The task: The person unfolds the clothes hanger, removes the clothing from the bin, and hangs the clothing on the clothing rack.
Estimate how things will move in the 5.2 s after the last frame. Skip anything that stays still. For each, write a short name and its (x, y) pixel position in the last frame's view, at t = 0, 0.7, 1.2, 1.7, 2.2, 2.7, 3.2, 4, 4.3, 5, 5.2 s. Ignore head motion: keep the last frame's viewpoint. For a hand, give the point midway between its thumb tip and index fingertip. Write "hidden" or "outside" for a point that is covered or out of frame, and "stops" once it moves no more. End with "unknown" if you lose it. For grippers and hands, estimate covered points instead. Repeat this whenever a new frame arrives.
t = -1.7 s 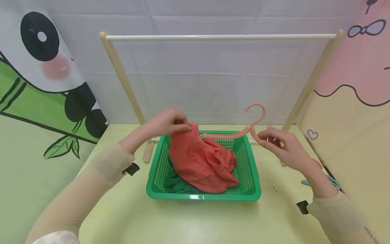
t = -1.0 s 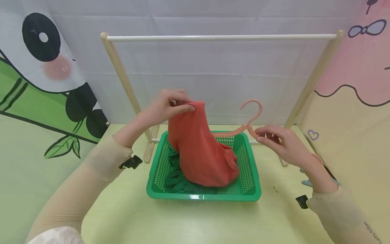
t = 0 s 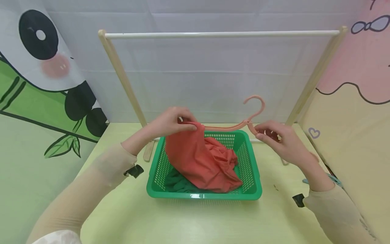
pink folding clothes hanger: (248, 122) (245, 124) (243, 124) (233, 129) (232, 123) (228, 123) (224, 124) (218, 115) (215, 111) (200, 108) (192, 106)
left hand: (192, 129) (188, 126) (189, 128) (198, 130) (201, 132) (204, 131) (209, 133) (207, 124) (204, 120) (193, 118) (185, 116)
right hand: (250, 135) (249, 138) (246, 137) (237, 141) (236, 136) (233, 135) (229, 136) (229, 137) (222, 151) (230, 164) (236, 158)

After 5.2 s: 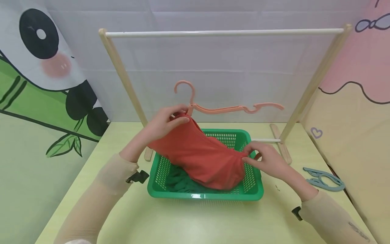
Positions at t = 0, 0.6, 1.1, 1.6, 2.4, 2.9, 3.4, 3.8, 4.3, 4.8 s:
coral red T-shirt: (199, 155) (197, 151) (198, 134) (205, 128) (209, 138) (209, 138) (209, 139) (209, 140) (209, 142) (211, 145)
pink folding clothes hanger: (193, 106) (188, 104) (182, 77) (181, 69) (183, 96) (184, 96) (184, 98) (185, 102) (187, 107) (195, 111)
left hand: (186, 116) (182, 113) (176, 90) (173, 85) (175, 109) (176, 110) (176, 111) (175, 114) (177, 117) (184, 121)
right hand: (237, 159) (242, 163) (250, 141) (270, 119) (280, 123) (280, 127) (278, 128) (278, 126) (276, 125) (271, 125)

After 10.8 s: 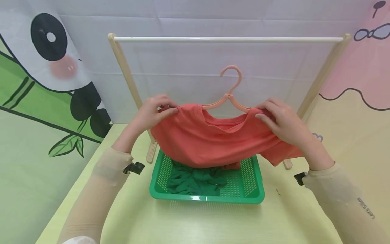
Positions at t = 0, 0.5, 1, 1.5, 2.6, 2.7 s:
coral red T-shirt: (218, 142) (218, 142) (218, 142) (219, 142) (214, 119) (212, 117)
pink folding clothes hanger: (229, 96) (227, 95) (227, 96) (228, 97) (206, 61) (204, 59)
left hand: (173, 111) (145, 90) (122, 79) (130, 85) (132, 89) (132, 89)
right hand: (250, 115) (249, 115) (249, 116) (250, 116) (226, 79) (223, 76)

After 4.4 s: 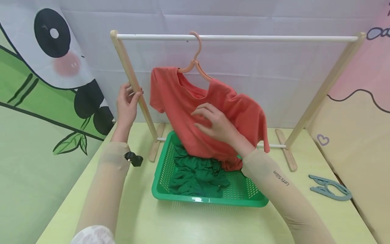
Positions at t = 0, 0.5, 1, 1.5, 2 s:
coral red T-shirt: (206, 121) (206, 121) (210, 117) (211, 116) (214, 108)
right hand: (188, 120) (190, 148) (197, 149) (200, 141) (207, 116)

